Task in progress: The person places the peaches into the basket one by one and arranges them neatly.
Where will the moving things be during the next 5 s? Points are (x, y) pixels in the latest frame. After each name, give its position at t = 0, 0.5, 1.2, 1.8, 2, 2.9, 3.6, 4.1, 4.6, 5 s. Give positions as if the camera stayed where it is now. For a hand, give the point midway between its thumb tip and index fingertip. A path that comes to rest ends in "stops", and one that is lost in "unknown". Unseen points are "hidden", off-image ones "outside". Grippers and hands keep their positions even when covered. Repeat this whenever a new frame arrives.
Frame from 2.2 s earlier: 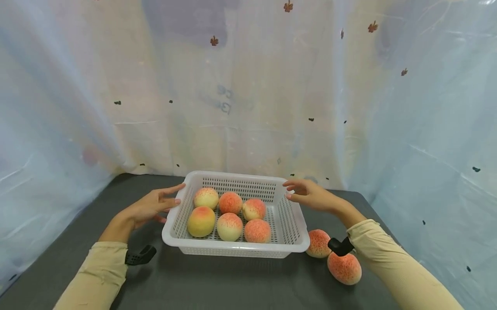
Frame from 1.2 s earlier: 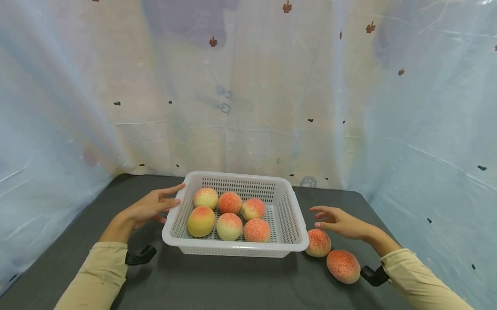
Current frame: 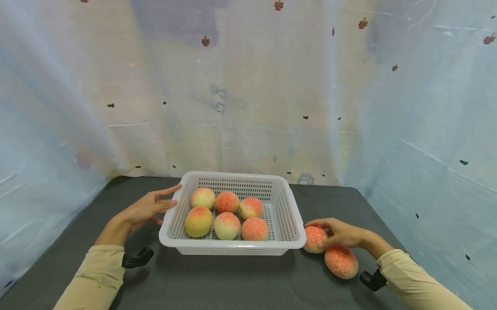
red speckled peach: (315, 239) (317, 226) (317, 197) (294, 199) (288, 200) (274, 208) (272, 213) (270, 223) stops
right hand: (308, 237) (312, 224) (313, 195) (289, 198) (283, 199) (269, 208) (270, 209) (268, 216) (268, 212) (267, 211)

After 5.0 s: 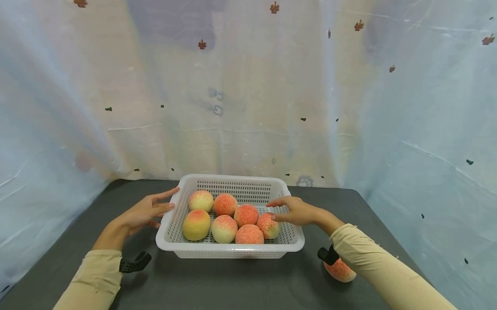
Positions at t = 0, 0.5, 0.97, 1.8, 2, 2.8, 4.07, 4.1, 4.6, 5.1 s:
red speckled peach: (339, 269) (339, 269) (339, 269) (339, 269) (339, 269) (339, 269) (338, 262) (338, 261) (330, 245) (325, 224)
right hand: (266, 213) (270, 203) (283, 198) (308, 212) (311, 217) (324, 238) (330, 254) (329, 253) (322, 239) (319, 219)

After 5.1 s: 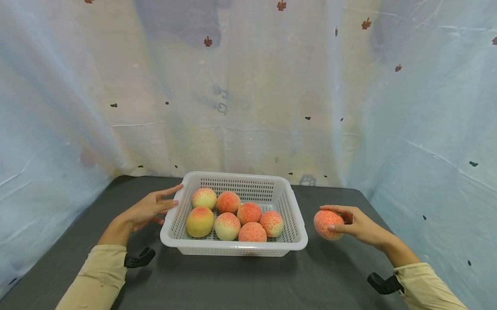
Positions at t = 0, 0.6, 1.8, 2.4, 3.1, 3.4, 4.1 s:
red speckled peach: (329, 224) (318, 213) (295, 198) (289, 191) (276, 182) (268, 181) (260, 187)
right hand: (322, 218) (313, 207) (289, 192) (283, 184) (268, 175) (261, 174) (252, 180)

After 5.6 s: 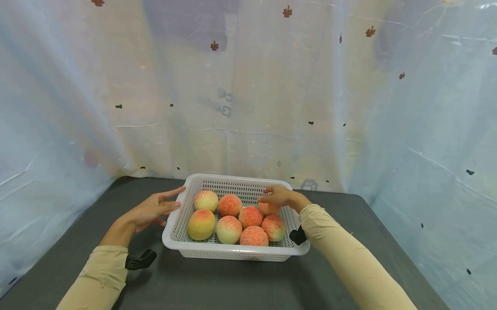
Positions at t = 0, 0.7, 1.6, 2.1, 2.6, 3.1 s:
right hand: (258, 196) (263, 182) (279, 177) (285, 175) (295, 173) (297, 175)

